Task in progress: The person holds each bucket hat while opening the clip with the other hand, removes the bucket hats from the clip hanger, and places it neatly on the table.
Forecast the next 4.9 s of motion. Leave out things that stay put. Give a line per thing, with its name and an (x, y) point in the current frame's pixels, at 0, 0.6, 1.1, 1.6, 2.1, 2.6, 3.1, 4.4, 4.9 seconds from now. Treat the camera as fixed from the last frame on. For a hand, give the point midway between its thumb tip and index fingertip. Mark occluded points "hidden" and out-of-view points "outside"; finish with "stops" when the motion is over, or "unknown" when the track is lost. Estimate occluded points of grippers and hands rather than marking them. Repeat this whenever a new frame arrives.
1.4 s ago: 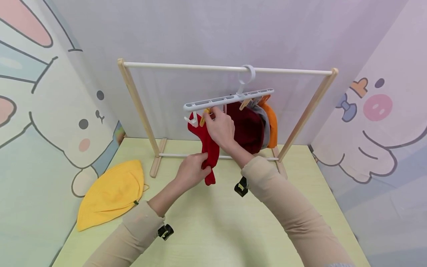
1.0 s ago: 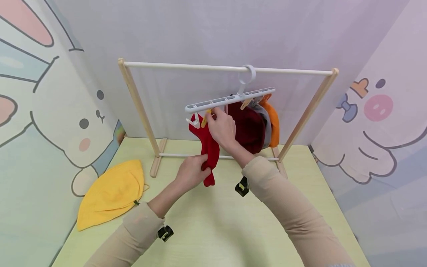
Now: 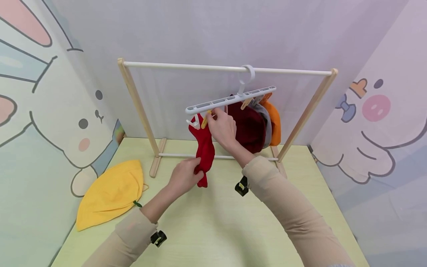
bright red bucket hat: (206, 151) (206, 152) (202, 194) (199, 186) (195, 185) (188, 185) (177, 185) (148, 185) (147, 190)
left hand: (201, 172) (200, 173) (197, 177) (195, 175) (191, 175) (185, 173) (173, 171) (145, 167) (145, 171)

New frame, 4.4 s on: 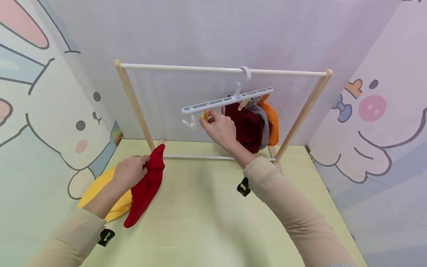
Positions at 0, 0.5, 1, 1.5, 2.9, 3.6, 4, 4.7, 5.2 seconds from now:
bright red bucket hat: (146, 185) (145, 190) (155, 191) (162, 194) (161, 189) stops
left hand: (143, 167) (143, 171) (154, 175) (166, 181) (181, 194) (184, 199) stops

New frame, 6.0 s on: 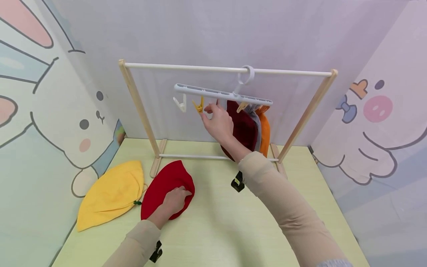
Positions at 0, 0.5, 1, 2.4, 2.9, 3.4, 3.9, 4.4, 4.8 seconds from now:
left hand: (186, 201) (186, 201) (186, 202) (186, 203) (187, 198) (189, 189) (193, 178) (201, 170) (207, 166)
right hand: (202, 111) (208, 114) (212, 118) (234, 125) (243, 125) (249, 127) (253, 128) (254, 130) (254, 132)

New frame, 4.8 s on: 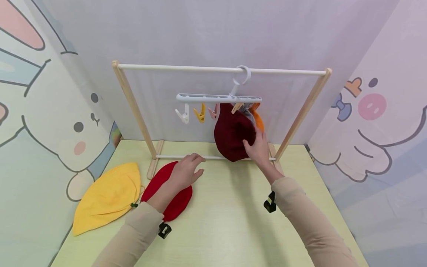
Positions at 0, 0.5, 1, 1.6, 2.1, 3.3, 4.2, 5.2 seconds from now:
dark maroon bucket hat: (233, 135) (232, 136) (233, 137) (236, 140) (237, 143) (239, 149) (235, 151) (238, 153)
left hand: (203, 167) (208, 163) (213, 160) (218, 157) (221, 153) (236, 130) (241, 117) (243, 116)
right hand: (250, 132) (247, 137) (249, 139) (250, 140) (250, 142) (248, 148) (245, 152) (243, 155)

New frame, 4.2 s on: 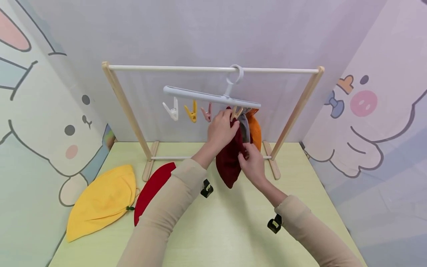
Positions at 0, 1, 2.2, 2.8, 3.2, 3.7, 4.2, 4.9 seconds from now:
dark maroon bucket hat: (230, 154) (230, 157) (226, 157) (226, 157) (223, 158) (221, 158) (222, 159) (224, 159)
pale blue clip hanger: (214, 98) (213, 97) (205, 95) stops
left hand: (236, 116) (238, 115) (232, 116) (230, 115) (228, 117) (230, 117) (228, 116) (225, 114)
right hand: (241, 151) (239, 155) (235, 155) (233, 154) (230, 156) (228, 158) (230, 158) (233, 156)

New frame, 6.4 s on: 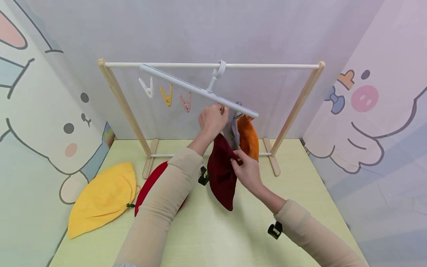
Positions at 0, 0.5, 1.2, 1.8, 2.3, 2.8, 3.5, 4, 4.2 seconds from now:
dark maroon bucket hat: (222, 172) (221, 176) (213, 185) (210, 191) (211, 191) (215, 191) (214, 192) stops
right hand: (232, 158) (230, 160) (221, 167) (217, 172) (221, 173) (227, 174) (230, 176) stops

